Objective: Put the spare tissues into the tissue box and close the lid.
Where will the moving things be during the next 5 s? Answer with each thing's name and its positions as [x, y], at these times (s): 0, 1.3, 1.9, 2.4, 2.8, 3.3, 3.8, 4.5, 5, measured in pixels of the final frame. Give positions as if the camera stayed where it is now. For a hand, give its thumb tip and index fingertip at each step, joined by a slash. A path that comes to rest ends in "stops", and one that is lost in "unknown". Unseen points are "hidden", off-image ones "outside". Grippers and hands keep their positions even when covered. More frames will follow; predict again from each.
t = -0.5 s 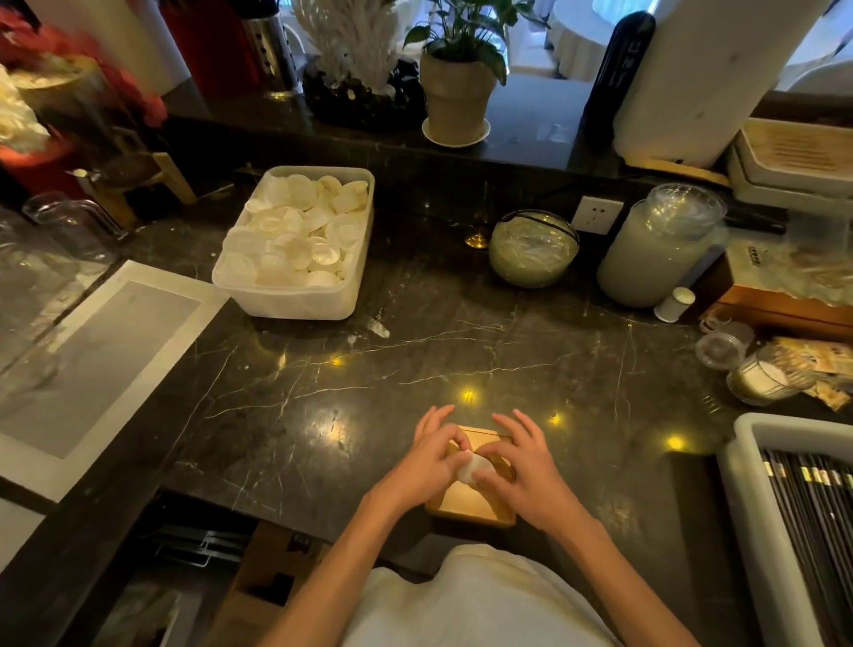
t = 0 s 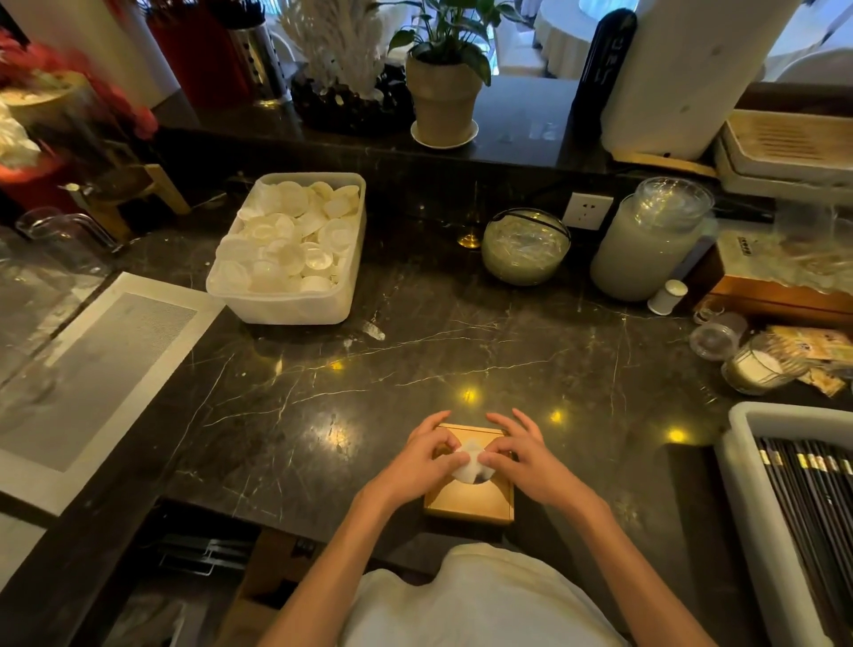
square wooden tissue box: [469, 479] [469, 479] [469, 479] [469, 479] [469, 479] [470, 475] [471, 474] [432, 299] [432, 263]
white tissue: [472, 464] [470, 461] [468, 461] [465, 463] [467, 463] [467, 464] [466, 465] [433, 292] [434, 251]
left hand: [468, 457]/[467, 461] [460, 456]/[451, 468] [461, 458]/[454, 470] [444, 432]/[457, 454] [447, 436]/[460, 450] [447, 451]/[448, 423] [447, 447]/[421, 427] [404, 278]/[414, 270] [414, 242]/[425, 239]
right hand: [479, 456]/[475, 467] [482, 456]/[478, 471] [479, 462]/[478, 475] [493, 445]/[480, 460] [490, 450]/[480, 465] [490, 466]/[481, 459] [508, 452]/[510, 430] [472, 280]/[449, 287] [454, 237]/[469, 245]

